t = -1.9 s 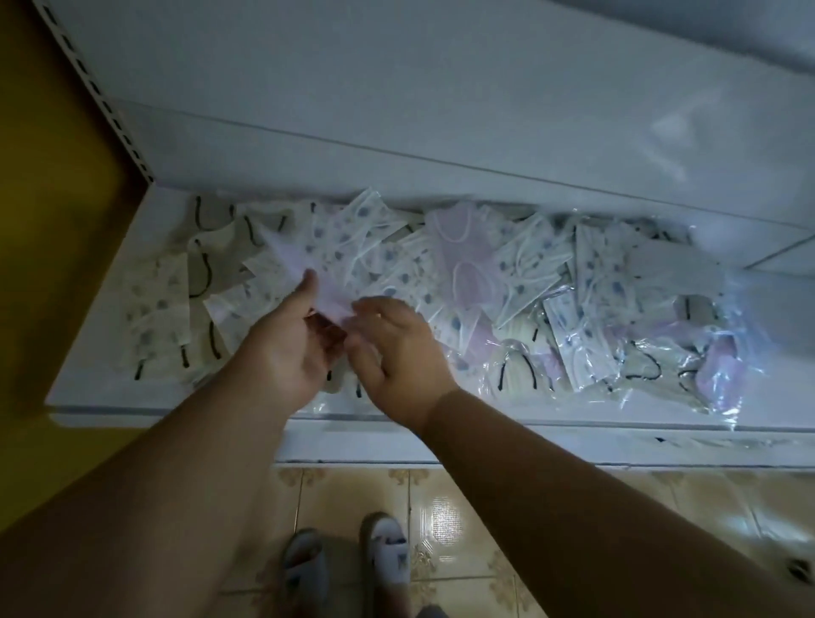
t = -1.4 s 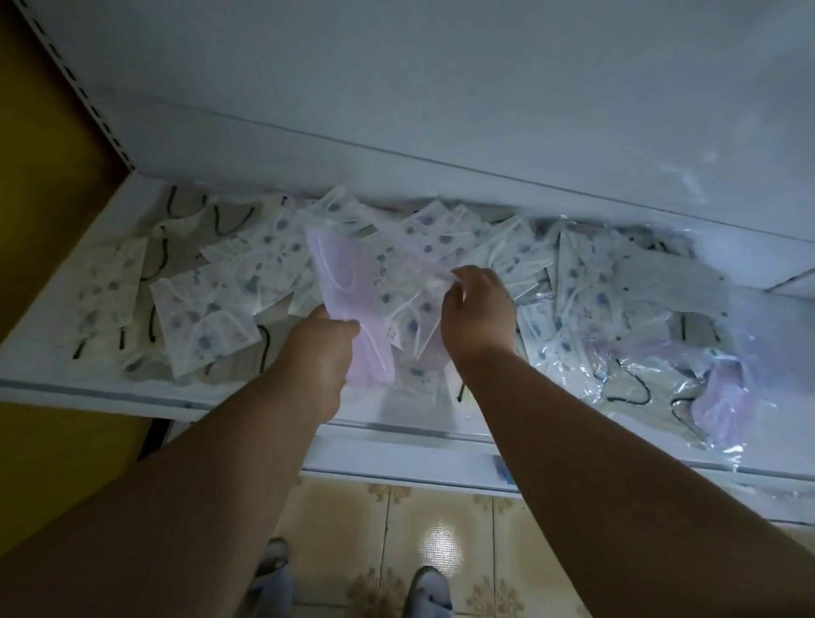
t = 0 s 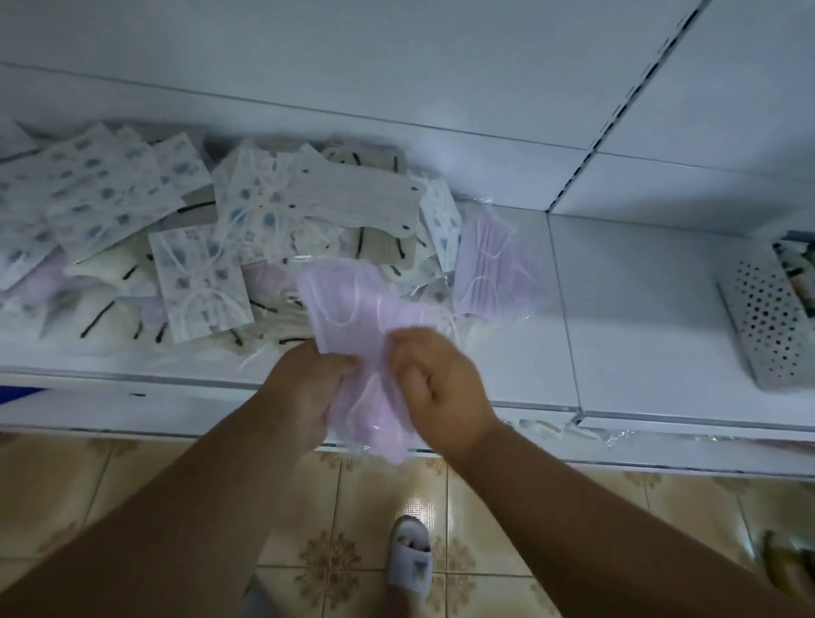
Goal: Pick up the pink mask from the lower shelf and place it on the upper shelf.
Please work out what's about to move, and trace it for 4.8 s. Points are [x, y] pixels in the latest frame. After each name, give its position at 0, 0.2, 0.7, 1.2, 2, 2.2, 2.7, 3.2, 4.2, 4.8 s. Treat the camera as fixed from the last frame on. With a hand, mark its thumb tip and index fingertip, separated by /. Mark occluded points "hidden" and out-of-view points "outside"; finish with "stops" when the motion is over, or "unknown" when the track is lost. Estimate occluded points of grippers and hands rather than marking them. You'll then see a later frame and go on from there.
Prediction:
bunch of pink masks: [360, 357] [378, 362] [411, 366] [435, 370] [388, 441] [371, 507] hidden hidden hidden hidden
left hand: [370, 358]/[370, 353] [369, 366]/[370, 346] [432, 363]/[416, 354] [437, 367]/[427, 358] [393, 443]/[391, 415] [298, 549]/[321, 500] unknown
right hand: [402, 357]/[388, 361] [454, 313]/[482, 284] [457, 395]/[441, 401] [539, 319]/[534, 316] [415, 443]/[427, 430] [435, 529]/[434, 511] unknown

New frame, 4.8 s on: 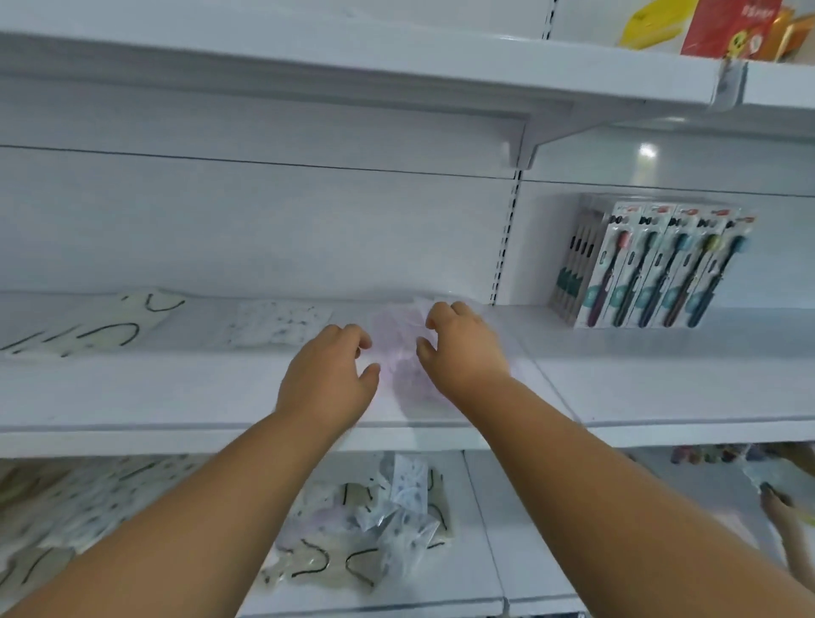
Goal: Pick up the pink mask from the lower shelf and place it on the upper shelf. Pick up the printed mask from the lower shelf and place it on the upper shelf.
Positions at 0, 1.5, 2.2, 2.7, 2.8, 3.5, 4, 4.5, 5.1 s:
bunch of blue-printed masks: outside outside outside outside outside outside outside outside [0, 552]
left hand: [375, 359]/[368, 339] outside outside outside outside outside outside outside/[3, 533] [2, 550]/[3, 544]
right hand: [424, 332]/[431, 321] outside/[2, 546] [9, 532]/[49, 492] outside outside [48, 519]/[70, 506] [7, 541]/[30, 534] outside [94, 502]/[108, 498]

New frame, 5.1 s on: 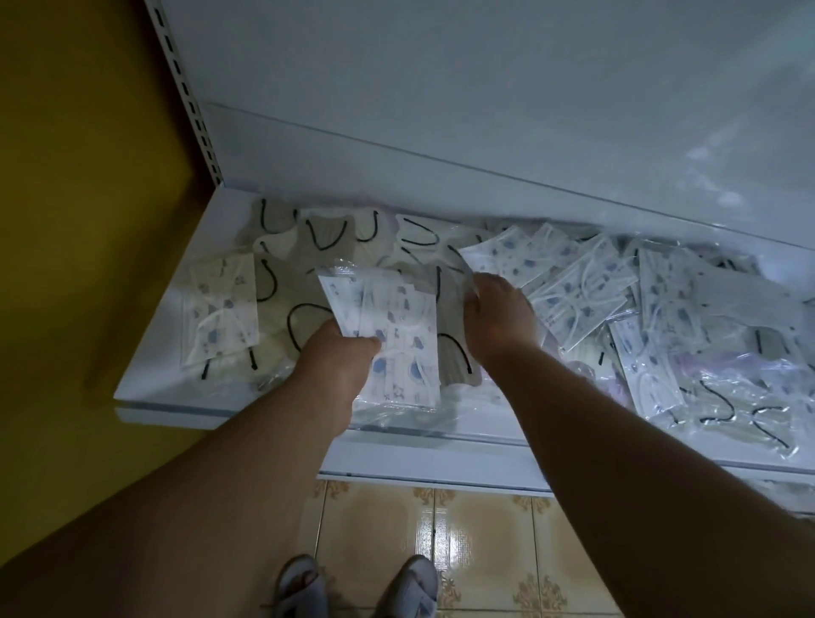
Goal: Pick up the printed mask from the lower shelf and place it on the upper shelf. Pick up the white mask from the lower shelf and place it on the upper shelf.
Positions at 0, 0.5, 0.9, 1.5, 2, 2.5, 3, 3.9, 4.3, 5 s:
bunch of blue-printed masks: [388, 338] [408, 363] [512, 498] hidden hidden outside outside outside outside hidden
left hand: [384, 334]/[377, 325] [403, 368]/[402, 347] [496, 533]/[482, 497] unknown
right hand: [478, 290]/[473, 284] [444, 362]/[467, 366] [557, 560]/[537, 511] unknown

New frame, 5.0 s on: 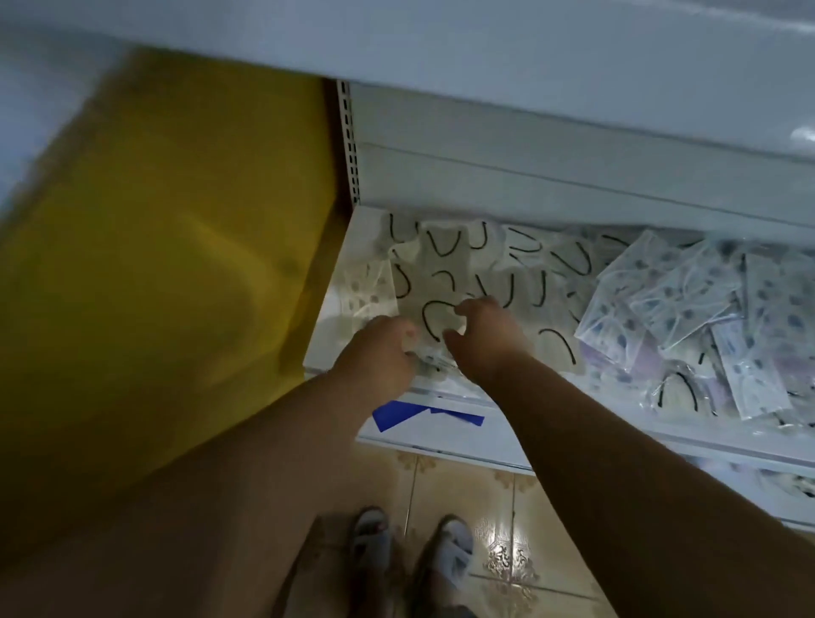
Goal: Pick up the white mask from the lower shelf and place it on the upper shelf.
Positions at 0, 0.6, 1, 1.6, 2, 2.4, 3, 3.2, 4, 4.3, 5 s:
bunch of white masks with black loops: [439, 299] [425, 299] [382, 301] [430, 320] [444, 330] [442, 340] [452, 354] [494, 373] [486, 358] [498, 364] [506, 326]
left hand: [410, 350]/[417, 325] [421, 290]/[404, 302] [373, 310]/[368, 298] [413, 334]/[415, 328] [440, 309]/[451, 327] [451, 346]/[438, 343] [445, 364]/[445, 355] [491, 351]/[487, 365] [465, 357]/[465, 353] [482, 364]/[475, 360] [493, 332]/[496, 334]
right hand: [444, 329]/[453, 306] [443, 319]/[445, 333] [456, 301]/[465, 294] [498, 332]/[494, 315] [482, 361]/[473, 347] [494, 360]/[493, 348] [555, 382]/[556, 378] [512, 394]/[520, 399] [582, 375]/[572, 370] [620, 370]/[609, 383] [549, 311]/[556, 279]

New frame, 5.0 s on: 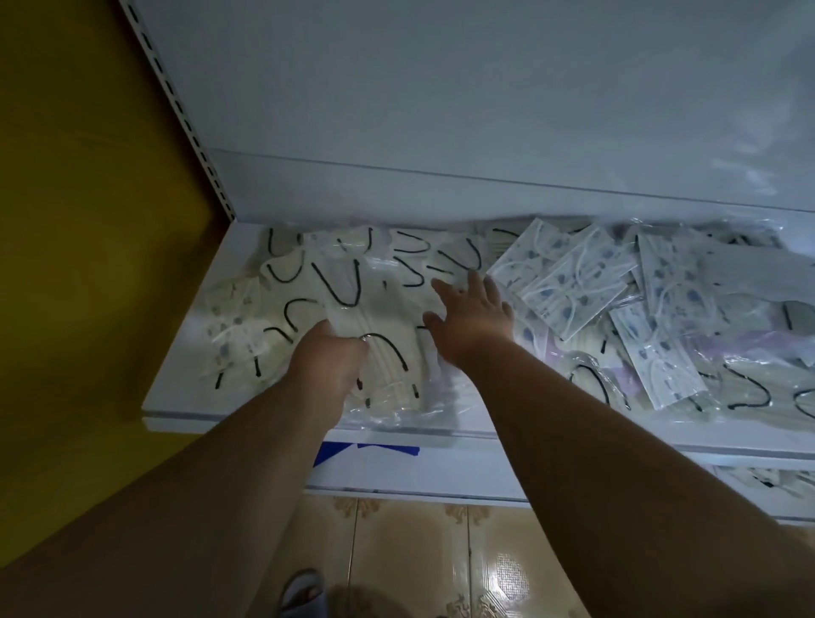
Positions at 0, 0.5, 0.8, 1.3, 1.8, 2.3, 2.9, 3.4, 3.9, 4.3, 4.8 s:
bunch of white masks with black loops: [367, 331] [366, 324] [358, 315] [364, 338] [346, 313] [390, 446] hidden hidden hidden hidden hidden
left hand: [360, 341]/[357, 342] [361, 332]/[359, 333] [341, 286]/[370, 306] [342, 334]/[337, 329] [336, 301]/[358, 326] [390, 458]/[378, 440] unknown
right hand: [429, 311]/[437, 276] [437, 313]/[440, 297] [377, 343]/[359, 323] [440, 312]/[437, 289] [375, 344]/[368, 353] [421, 464]/[444, 454] unknown

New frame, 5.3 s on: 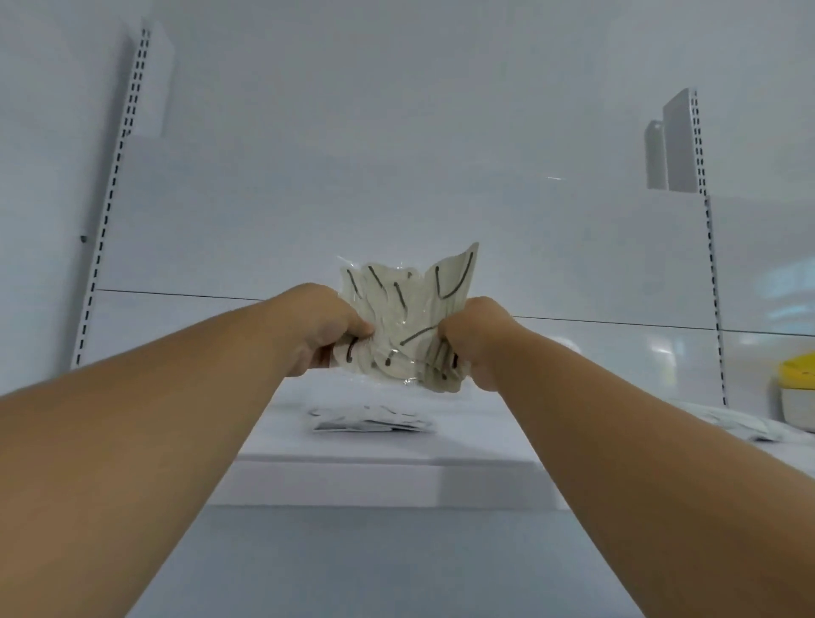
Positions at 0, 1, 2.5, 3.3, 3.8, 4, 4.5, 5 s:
bunch of white masks with black loops: [407, 325] [371, 435] hidden hidden hidden hidden hidden hidden
left hand: [366, 338]/[365, 332] [323, 400]/[325, 378] outside outside outside outside outside outside
right hand: [446, 334]/[451, 328] [429, 399]/[430, 382] outside outside outside outside outside outside

